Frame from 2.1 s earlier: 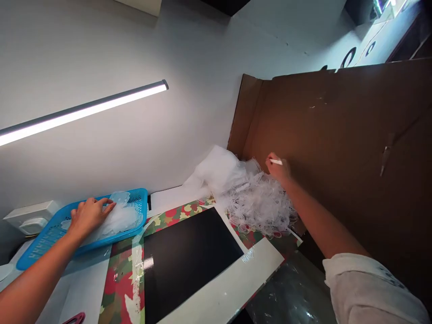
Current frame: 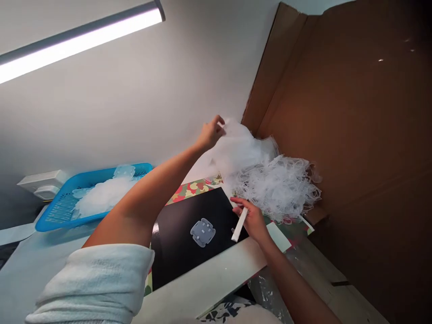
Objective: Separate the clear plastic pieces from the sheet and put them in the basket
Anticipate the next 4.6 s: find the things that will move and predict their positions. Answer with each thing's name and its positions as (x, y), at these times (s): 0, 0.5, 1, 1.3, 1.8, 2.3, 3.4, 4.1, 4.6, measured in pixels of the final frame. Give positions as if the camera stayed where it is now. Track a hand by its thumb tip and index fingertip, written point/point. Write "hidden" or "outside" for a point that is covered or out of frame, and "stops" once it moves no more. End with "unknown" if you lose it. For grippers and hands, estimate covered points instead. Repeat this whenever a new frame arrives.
white stick tool: (240, 224) (207, 249) (277, 206) (254, 201) (217, 232) (209, 246) (211, 247) (218, 242) (165, 253)
clear sheet of die-cut pieces: (231, 148) (221, 194) (212, 243) (203, 245) (191, 265) stops
clear plastic piece: (203, 232) (200, 233) (189, 231) (182, 230) (170, 228) (175, 236) (182, 219) (188, 226) (106, 294)
right hand: (232, 207)/(230, 200) (199, 236)/(198, 219) (266, 198)/(264, 196) (244, 190)/(242, 189) (203, 210)/(212, 218) (188, 223)/(201, 229) (196, 216)/(213, 224) (199, 218)/(214, 225) (133, 254)/(151, 251)

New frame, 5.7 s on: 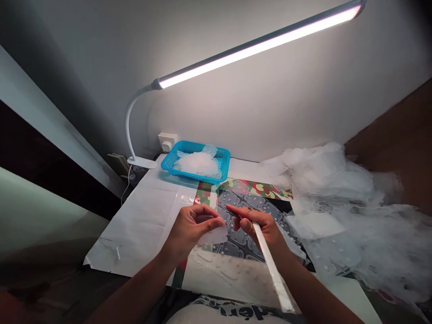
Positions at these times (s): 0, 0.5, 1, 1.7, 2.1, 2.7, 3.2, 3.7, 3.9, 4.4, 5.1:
white stick tool: (271, 265) (264, 275) (264, 276) (263, 278) (261, 279) (270, 280) (264, 282) (270, 282) (271, 283) (266, 284) (215, 238)
red thread snips: (232, 213) (234, 223) (236, 224) (236, 225) (237, 226) (239, 227) (237, 228) (238, 228) (238, 229) (237, 230) (203, 232)
clear plastic piece: (213, 230) (223, 230) (225, 231) (225, 232) (225, 233) (224, 236) (224, 235) (224, 236) (224, 236) (224, 236) (196, 217)
left hand: (225, 221)/(219, 220) (232, 227)/(228, 221) (234, 229)/(230, 223) (235, 231)/(229, 225) (235, 232)/(229, 226) (233, 235)/(229, 227) (233, 235)/(230, 228) (233, 236)/(229, 229) (232, 235)/(229, 228) (232, 236)/(229, 229) (205, 203)/(206, 201)
right hand: (240, 221)/(228, 209) (241, 229)/(232, 218) (243, 230)/(233, 219) (243, 232)/(234, 221) (244, 233)/(235, 221) (247, 232)/(237, 222) (243, 235)/(234, 225) (245, 234)/(236, 227) (244, 235)/(235, 227) (244, 237)/(234, 228) (208, 219)/(203, 214)

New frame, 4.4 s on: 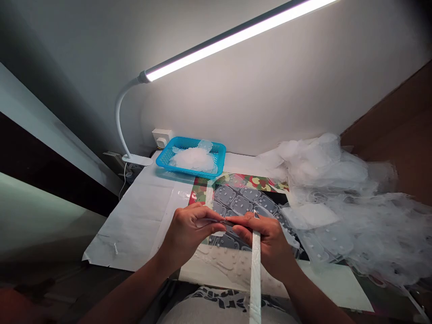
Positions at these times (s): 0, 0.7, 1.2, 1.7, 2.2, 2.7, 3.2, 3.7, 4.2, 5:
white stick tool: (256, 273) (210, 231) (194, 241) (292, 238) (352, 208) (414, 194) (336, 245) (299, 256) (300, 238) outside
red thread snips: (227, 222) (198, 226) (151, 216) stops
clear sheet of die-cut pieces: (236, 247) (236, 247) (236, 247) (236, 247) (270, 240) (264, 234) (254, 227) (249, 228) (250, 218) (245, 249)
clear plastic piece: (217, 229) (189, 211) (193, 150) hidden hidden hidden hidden hidden hidden hidden
translucent backing film: hidden hidden (310, 214) (297, 212) (322, 212) (372, 219) (380, 213) stops
left hand: (225, 229)/(222, 222) (197, 198)/(199, 196) (202, 145)/(199, 142) (220, 154)/(214, 147) (249, 191)/(255, 190) (247, 190)/(249, 189) (227, 191)/(228, 194) (218, 208)/(216, 206) (214, 198)/(215, 188) (200, 243)/(190, 247)
right hand: (236, 229)/(227, 221) (203, 213)/(198, 208) (192, 221)/(191, 207) (298, 227)/(296, 214) (347, 196)/(344, 198) (431, 188)/(431, 187) (337, 222)/(328, 217) (293, 234)/(305, 245) (299, 220)/(307, 230) (314, 322)/(322, 308)

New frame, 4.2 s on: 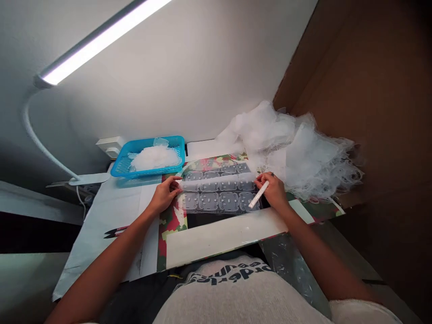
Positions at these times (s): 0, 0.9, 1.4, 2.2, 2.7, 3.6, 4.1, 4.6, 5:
white stick tool: (259, 193) (290, 257) (270, 177) (259, 193) (281, 174) (271, 161) (244, 180) (242, 179) (249, 176)
clear sheet of die-cut pieces: (217, 193) (218, 220) (218, 215) stops
bunch of clear plastic pieces: hidden hidden hidden hidden (234, 175) (231, 183) hidden hidden hidden
left hand: (182, 189)/(182, 180) (175, 232)/(166, 239) (239, 203)/(241, 186) (237, 203)/(242, 189) (235, 167)/(241, 178) (224, 178)/(225, 179) (219, 197)/(224, 186) stops
right hand: (255, 180)/(263, 185) (267, 246)/(274, 235) (249, 177)/(248, 178) (245, 186)/(245, 188) (256, 167)/(258, 172) (253, 163)/(258, 168) (230, 181)/(233, 185) (227, 180)/(231, 184) (236, 171)/(234, 174)

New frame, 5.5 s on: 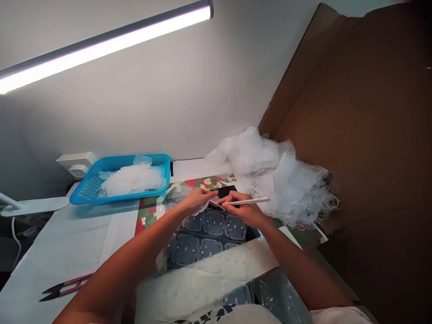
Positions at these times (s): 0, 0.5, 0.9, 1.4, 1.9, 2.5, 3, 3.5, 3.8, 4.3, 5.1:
white stick tool: (248, 202) (249, 189) (249, 181) (215, 201) (212, 202) (254, 184) (228, 187) (217, 184) (228, 180) (196, 195) (190, 203)
bunch of clear plastic pieces: (200, 206) (210, 207) (195, 209) hidden hidden hidden (190, 208) (190, 212) (178, 214) hidden hidden
left hand: (216, 191)/(215, 204) (213, 203)/(210, 206) (190, 202)/(194, 205) (193, 222)/(195, 209) (192, 223)/(195, 209) (193, 215)/(194, 209) (198, 204)/(194, 207) (196, 204)/(192, 210) (180, 202)/(179, 210) (162, 224)/(175, 205) (163, 224)/(176, 205)

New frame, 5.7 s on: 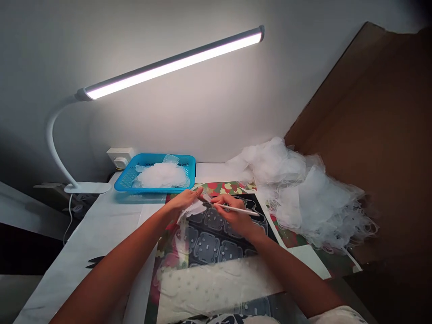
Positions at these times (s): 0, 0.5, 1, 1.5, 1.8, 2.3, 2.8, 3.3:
white stick tool: (238, 210) (229, 195) (236, 181) (258, 191) (278, 207) (280, 200) (281, 211) (282, 198)
clear sheet of die-cut pieces: (223, 257) (223, 257) (223, 257) (223, 257) (223, 257) (222, 254) (224, 250) (228, 234)
bunch of clear plastic pieces: (195, 207) (203, 218) (189, 215) (168, 167) (167, 172) stops
left hand: (207, 190)/(206, 205) (205, 209)/(204, 212) (192, 204)/(190, 208) (173, 157)/(166, 159) (200, 189)/(201, 184) (206, 186)/(209, 188) (217, 192)/(215, 193) (226, 183)/(226, 181)
right hand: (216, 206)/(218, 211) (210, 203)/(218, 206) (220, 186)/(226, 188) (237, 193)/(239, 197) (255, 208)/(259, 213) (261, 192)/(262, 199) (262, 206)/(264, 210) (265, 195)/(266, 199)

